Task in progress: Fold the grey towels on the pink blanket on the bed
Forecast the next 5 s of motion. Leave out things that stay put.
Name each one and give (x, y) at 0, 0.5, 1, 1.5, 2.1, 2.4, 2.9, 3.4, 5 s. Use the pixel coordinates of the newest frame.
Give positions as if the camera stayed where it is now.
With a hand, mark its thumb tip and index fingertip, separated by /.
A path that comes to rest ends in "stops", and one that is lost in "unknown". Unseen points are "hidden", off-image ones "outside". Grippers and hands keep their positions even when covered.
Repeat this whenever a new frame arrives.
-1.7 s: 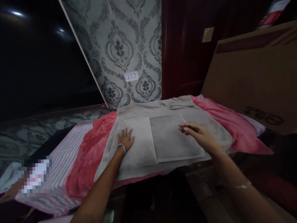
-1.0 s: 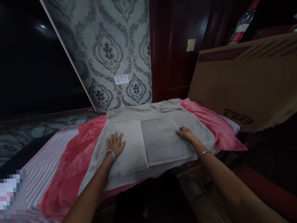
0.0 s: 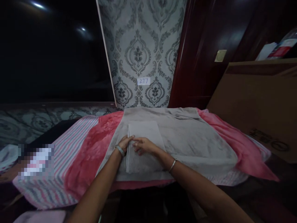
small grey towel: (145, 146) (144, 145) (145, 143) (145, 142) (146, 146) (146, 146) (145, 148) (143, 143) (155, 145)
left hand: (136, 136)/(136, 136) (131, 136)/(133, 131) (128, 144)/(129, 135) (127, 145)/(128, 139) (142, 152)/(140, 142) (142, 153)/(140, 143) (129, 178)/(132, 180) (137, 175)/(140, 181) (134, 137)/(129, 136)
right hand: (132, 145)/(130, 141) (147, 141)/(146, 140) (146, 151)/(143, 142) (144, 153)/(140, 145) (141, 132)/(139, 127) (142, 125)/(141, 123) (143, 126)/(143, 124) (142, 122)/(142, 118) (177, 138)/(177, 140)

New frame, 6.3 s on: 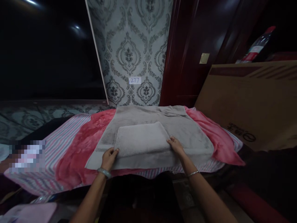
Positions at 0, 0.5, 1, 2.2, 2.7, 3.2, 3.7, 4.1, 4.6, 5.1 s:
left hand: (119, 149)/(113, 156) (118, 150)/(114, 156) (145, 133)/(144, 126) (123, 129)/(123, 128) (122, 127)/(123, 129) (132, 125)/(130, 121) (135, 129)/(133, 124) (123, 129)/(120, 125) (138, 145)/(135, 137) (125, 150)/(123, 142)
right hand: (167, 139)/(166, 141) (168, 139)/(167, 141) (154, 127)/(153, 122) (160, 126)/(160, 123) (159, 123)/(157, 123) (156, 123)/(155, 121) (149, 126)/(150, 122) (150, 126)/(151, 122) (150, 140)/(150, 134) (160, 139)/(159, 134)

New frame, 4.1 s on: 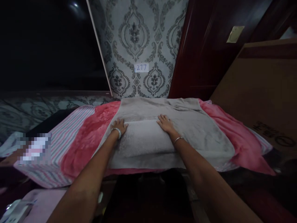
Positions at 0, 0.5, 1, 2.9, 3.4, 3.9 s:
small grey towel: (145, 136) (145, 136) (145, 136) (147, 138) (149, 138) (147, 93)
left hand: (128, 124)/(124, 119) (145, 143)/(141, 133) (130, 148)/(128, 138) (128, 130)/(121, 122) (132, 125)/(129, 126) unknown
right hand: (158, 121)/(158, 117) (158, 137)/(158, 130) (169, 138)/(168, 130) (166, 122)/(168, 117) (163, 120)/(163, 121) (173, 99)/(175, 92)

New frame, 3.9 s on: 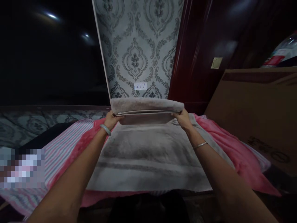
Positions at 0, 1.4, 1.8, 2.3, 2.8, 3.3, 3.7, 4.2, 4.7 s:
small grey towel: (147, 109) (143, 151) stops
right hand: (171, 114)/(172, 109) (171, 157)/(172, 148) (150, 141)/(148, 134) (155, 135)/(157, 131) (156, 140)/(159, 134) (150, 159)/(152, 149) (168, 158)/(169, 149) (131, 144)/(131, 136) (161, 137)/(163, 132)

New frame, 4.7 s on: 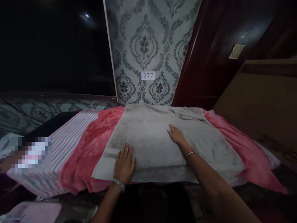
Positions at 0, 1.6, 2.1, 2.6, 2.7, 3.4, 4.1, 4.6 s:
small grey towel: (151, 144) (150, 142) (165, 149) (172, 155) (172, 155) (165, 138) (161, 149) (161, 149)
left hand: (133, 158)/(132, 148) (131, 155)/(129, 146) (136, 150)/(136, 145) (154, 130)/(151, 131) (158, 131)/(153, 132) (146, 126)/(142, 127) (160, 160)/(161, 147) (161, 160)/(162, 148)
right hand: (168, 130)/(169, 125) (169, 147)/(167, 144) (190, 138)/(189, 136) (202, 153)/(201, 151) (199, 155)/(198, 152) (187, 134)/(185, 128) (164, 130)/(163, 124) (167, 125)/(167, 120)

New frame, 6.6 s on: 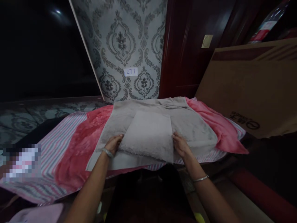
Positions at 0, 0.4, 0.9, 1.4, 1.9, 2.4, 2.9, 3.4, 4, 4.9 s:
small grey towel: (149, 134) (149, 134) (150, 133) (151, 131) (151, 136) (150, 137) (152, 131) (217, 132) outside outside
left hand: (125, 135)/(125, 136) (129, 136)/(129, 136) (138, 143)/(136, 138) unknown
right hand: (171, 135)/(168, 132) (167, 140)/(164, 140) (165, 141)/(163, 140) (167, 137)/(163, 135) (172, 137)/(165, 137) (170, 138)/(167, 141) (174, 139)/(168, 139) outside/(273, 142) unknown

